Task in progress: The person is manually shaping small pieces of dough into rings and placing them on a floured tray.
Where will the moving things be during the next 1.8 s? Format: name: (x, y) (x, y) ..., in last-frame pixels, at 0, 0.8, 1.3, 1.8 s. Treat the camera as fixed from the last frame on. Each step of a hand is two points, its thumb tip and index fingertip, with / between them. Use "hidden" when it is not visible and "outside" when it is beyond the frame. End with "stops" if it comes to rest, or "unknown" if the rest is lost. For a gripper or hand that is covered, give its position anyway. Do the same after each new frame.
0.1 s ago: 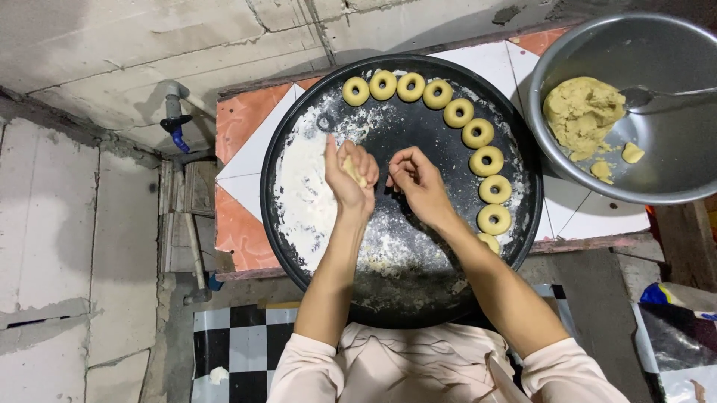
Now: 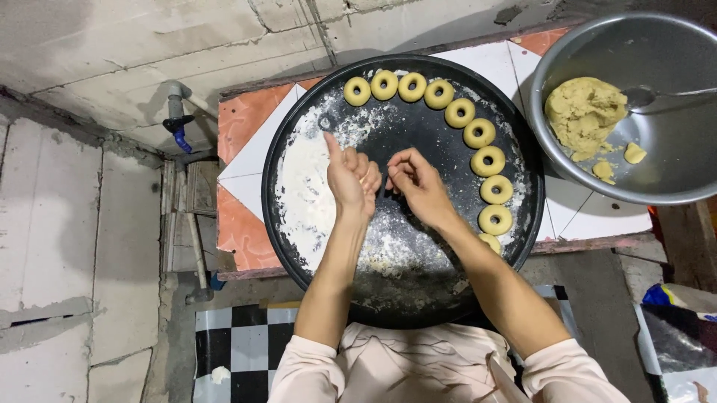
small yellow dough piece: (359, 172) (386, 177) (413, 160) (412, 159)
left hand: (321, 138)/(346, 173) (346, 143)/(378, 126) (370, 138)/(384, 137) (367, 139)/(382, 138)
right hand: (392, 172)/(388, 168) (375, 189)/(377, 152) (412, 154)/(398, 157) (408, 159)/(399, 165)

